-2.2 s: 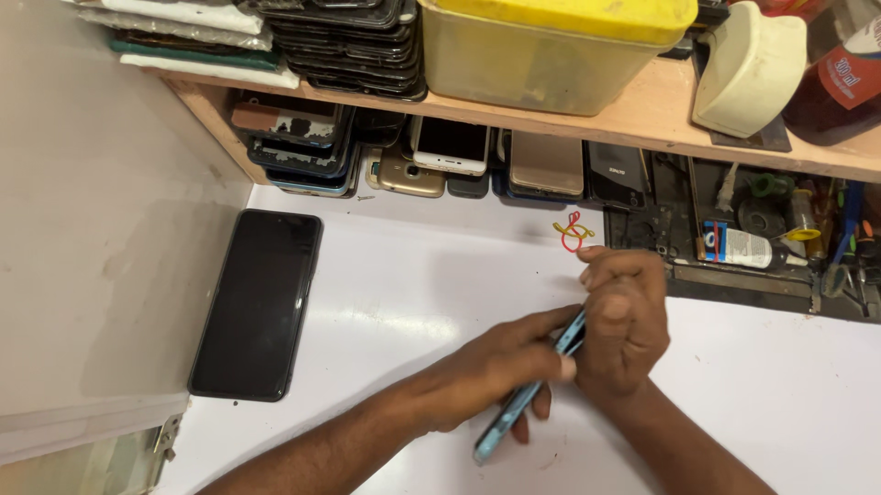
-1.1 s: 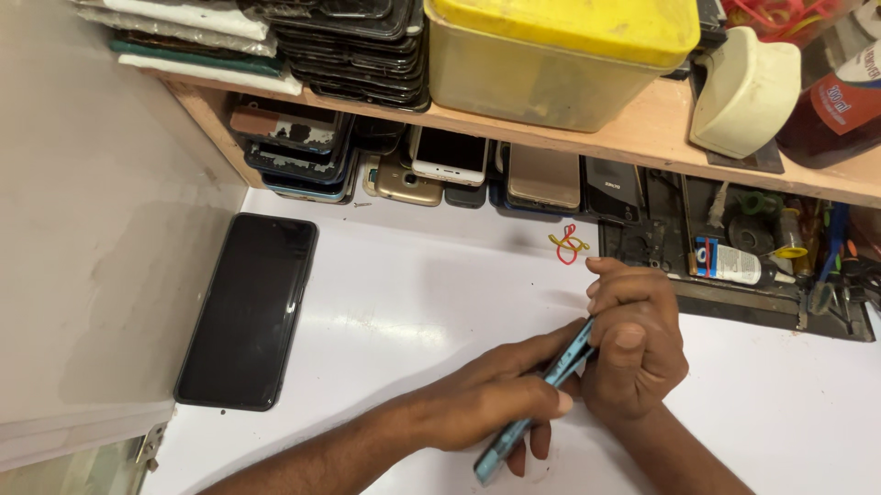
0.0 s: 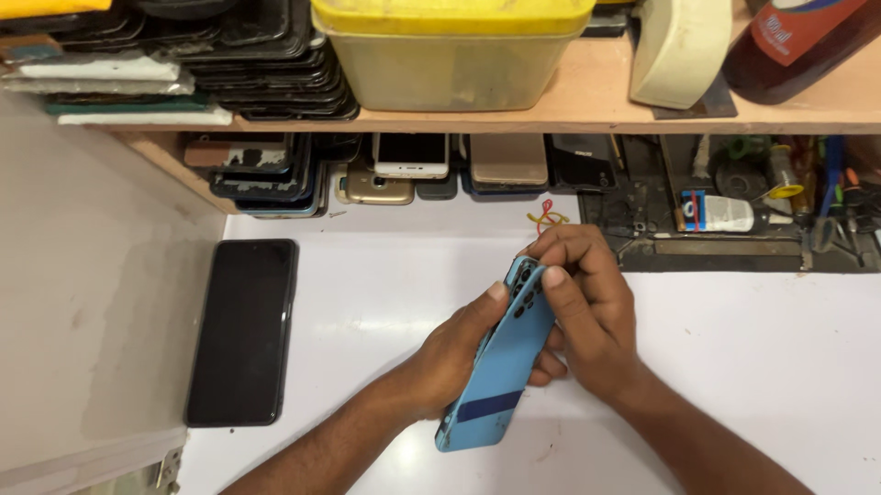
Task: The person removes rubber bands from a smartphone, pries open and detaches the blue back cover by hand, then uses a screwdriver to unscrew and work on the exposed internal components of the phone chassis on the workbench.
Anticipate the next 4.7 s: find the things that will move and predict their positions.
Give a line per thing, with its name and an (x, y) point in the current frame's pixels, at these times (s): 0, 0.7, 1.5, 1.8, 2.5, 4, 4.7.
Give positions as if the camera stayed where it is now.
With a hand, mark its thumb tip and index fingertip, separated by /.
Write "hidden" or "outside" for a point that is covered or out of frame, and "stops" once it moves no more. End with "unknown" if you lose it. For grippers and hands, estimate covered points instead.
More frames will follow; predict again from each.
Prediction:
light blue smartphone body: (485, 353) (521, 324) (486, 325) (494, 322) (459, 321) (461, 342) (457, 324)
blue phone back cover: (501, 359) (566, 331) (517, 336) (510, 324) (475, 344) (487, 330) (478, 319)
left hand: (493, 278)/(552, 320) (528, 388)/(529, 261) (487, 386)/(482, 262) (484, 381)/(487, 261) (436, 296)/(495, 275) (452, 247)/(484, 270) (432, 223)/(492, 276)
right hand: (554, 273)/(544, 268) (572, 290)/(556, 256) (544, 309)/(504, 282) (544, 303)/(504, 280) (527, 287)/(521, 286) (512, 278)/(502, 298) (512, 276)/(509, 301)

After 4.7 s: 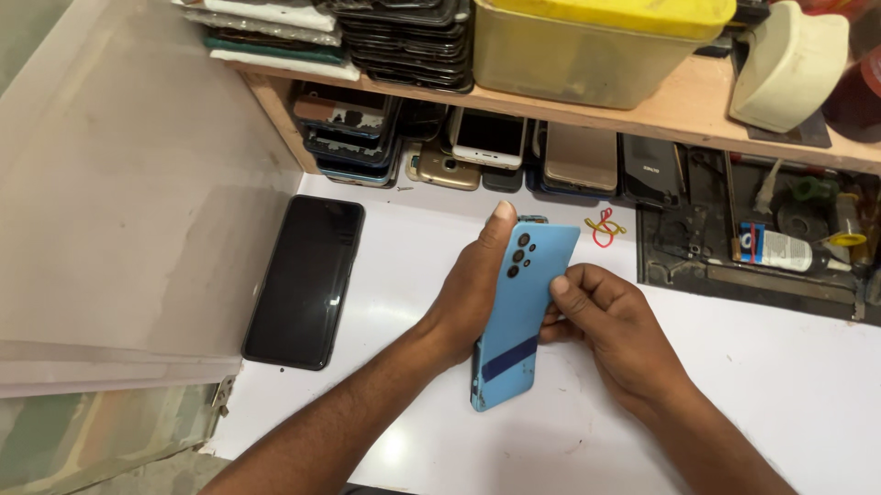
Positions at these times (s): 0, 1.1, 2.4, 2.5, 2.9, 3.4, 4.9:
light blue smartphone body: (504, 313) (503, 315) (504, 309) (499, 304) (480, 290) (481, 280) (482, 281)
blue phone back cover: (522, 313) (519, 310) (518, 302) (513, 298) (504, 283) (490, 273) (487, 277)
left hand: (500, 213)/(543, 274) (505, 228)/(512, 247) (505, 221)/(502, 254) (493, 212)/(499, 247) (462, 194)/(503, 223) (443, 190)/(515, 213) (438, 191)/(516, 204)
right hand: (560, 278)/(551, 303) (509, 337)/(520, 294) (521, 335)/(512, 298) (516, 340)/(510, 297) (544, 307)/(517, 286) (551, 300)/(527, 288) (541, 293)/(526, 317)

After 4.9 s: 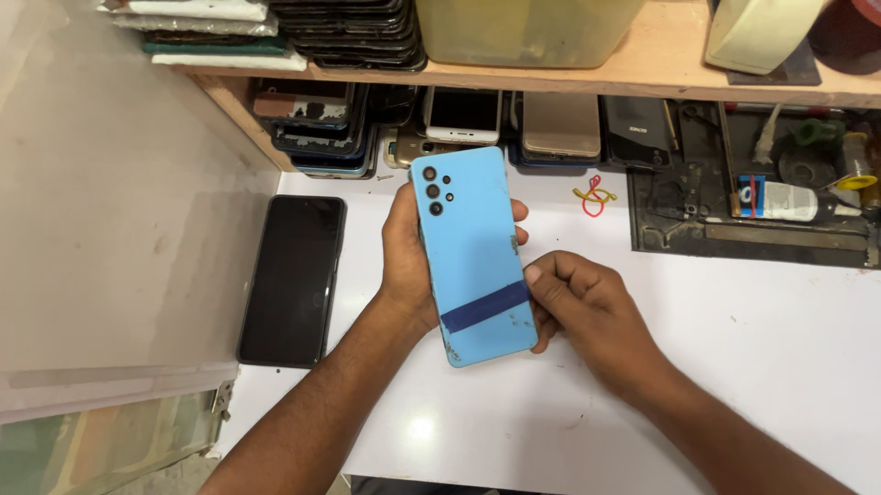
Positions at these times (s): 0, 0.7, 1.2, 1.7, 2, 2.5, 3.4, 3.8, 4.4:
light blue smartphone body: (471, 261) (489, 215) (484, 219) (483, 218) (480, 218) (477, 218) (472, 224) (482, 232) (484, 230)
blue phone back cover: (475, 257) (494, 215) (488, 219) (487, 218) (484, 219) (481, 218) (476, 223) (487, 231) (493, 226)
left hand: (416, 174)/(498, 179) (478, 194)/(498, 206) (478, 195)/(486, 206) (483, 202)/(483, 207) (479, 202)/(481, 205) (480, 208)/(463, 203) (475, 213)/(453, 200) (487, 226)/(460, 192) (493, 232)/(461, 186)
right hand: (532, 267)/(520, 294) (546, 274)/(539, 260) (540, 293)/(533, 269) (532, 300)/(524, 273) (532, 305)/(524, 281) (531, 310)/(521, 278) (527, 309)/(516, 284) (519, 298)/(507, 284) (532, 288)/(518, 277)

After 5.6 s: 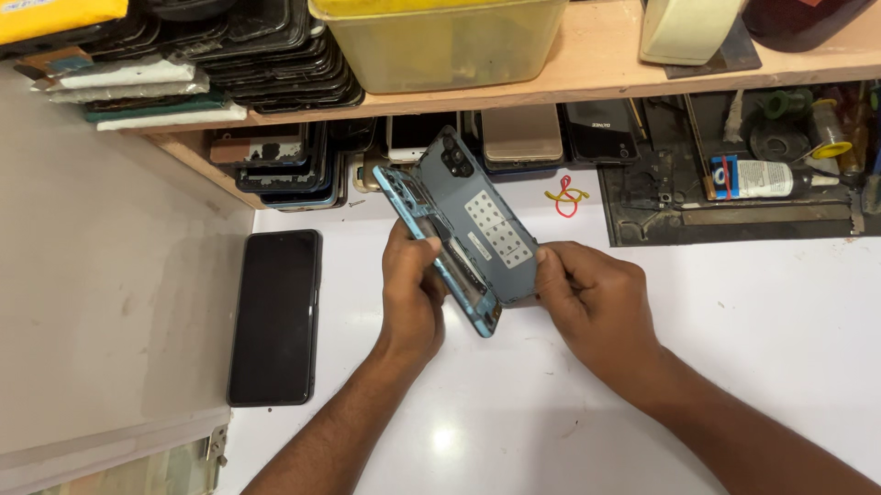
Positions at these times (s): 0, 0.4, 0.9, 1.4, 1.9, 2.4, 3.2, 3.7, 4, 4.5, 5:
light blue smartphone body: (438, 252) (441, 248) (441, 253) (452, 248) (465, 268) (491, 285) (486, 287) (479, 268) (497, 234) (515, 245) (533, 275)
blue phone back cover: (479, 219) (479, 218) (505, 201) (515, 197) (589, 156) (559, 132) (528, 125) stops
left hand: (432, 239)/(446, 217) (446, 234)/(452, 219) (420, 254)/(442, 229) (430, 215)/(449, 204) (449, 223)/(488, 212) (513, 264)/(514, 253) (525, 257)/(476, 234) (463, 222)/(463, 225) (444, 190)/(452, 206) (471, 266)/(446, 182) (465, 335)/(448, 240)
right hand: (540, 257)/(533, 262) (540, 259)/(532, 264) (583, 218)/(560, 238) (598, 210)/(573, 237) (661, 167)/(635, 203) (625, 119)/(604, 159) (537, 314)/(530, 324) (525, 336)/(527, 325) (548, 301)/(550, 289) (559, 282)/(562, 225) (574, 307)/(565, 217)

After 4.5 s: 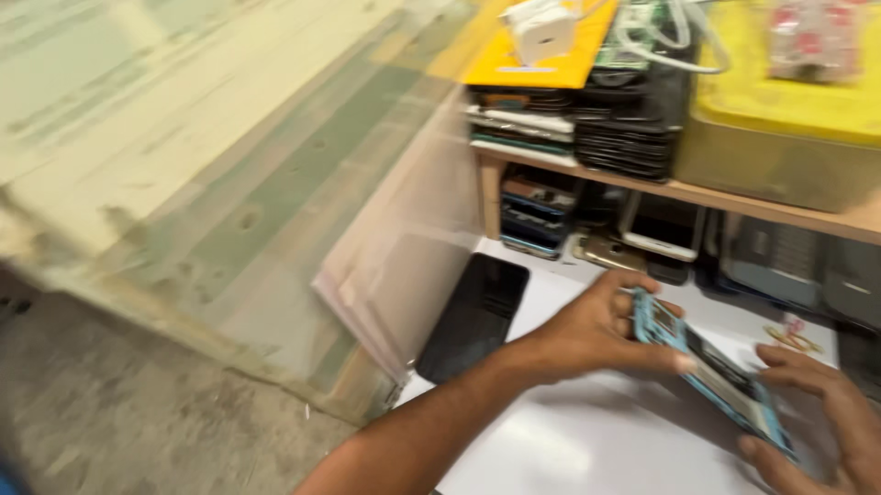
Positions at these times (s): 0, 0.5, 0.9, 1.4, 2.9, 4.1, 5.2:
light blue smartphone body: (709, 371) (714, 414) (686, 426) (685, 431) stops
left hand: (681, 362)/(660, 282) (638, 429)/(643, 334) (608, 447)/(613, 369) (612, 469)/(627, 368) (633, 349)/(625, 299) (595, 456)/(631, 330) (585, 418)/(608, 341)
right hand: (744, 436)/(770, 377) (746, 480)/(766, 373) outside/(730, 372) (736, 484)/(746, 381) (779, 397)/(805, 425) (770, 405)/(767, 395) (793, 399)/(797, 385)

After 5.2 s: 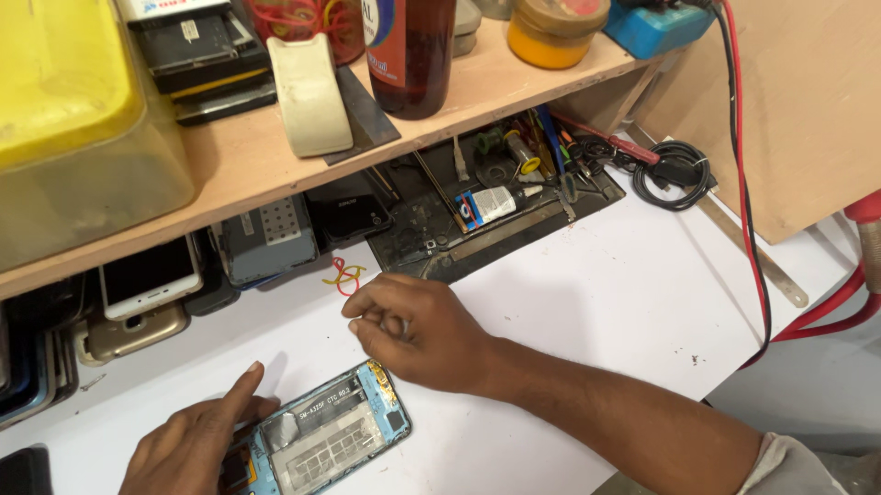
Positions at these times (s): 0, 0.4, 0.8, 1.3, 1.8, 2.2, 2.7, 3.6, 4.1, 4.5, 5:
purple precision screwdriver: hidden hidden hidden hidden hidden (370, 287) (373, 312) (384, 349) (379, 364) stops
left hand: (281, 465)/(246, 377) (274, 440)/(254, 374) (273, 442)/(261, 392) (272, 458)/(275, 397) outside/(278, 387) outside/(271, 384) outside/(251, 373) outside/(233, 370) outside/(249, 369) outside/(254, 369) outside/(269, 373)
right hand: (359, 331)/(354, 318) (487, 164)/(481, 152) (499, 82)/(496, 50) (474, 55)/(469, 25) (460, 122)/(439, 85) (370, 301)/(369, 286) (375, 297)/(383, 280) (372, 342)/(390, 320) (371, 369)/(383, 343) stops

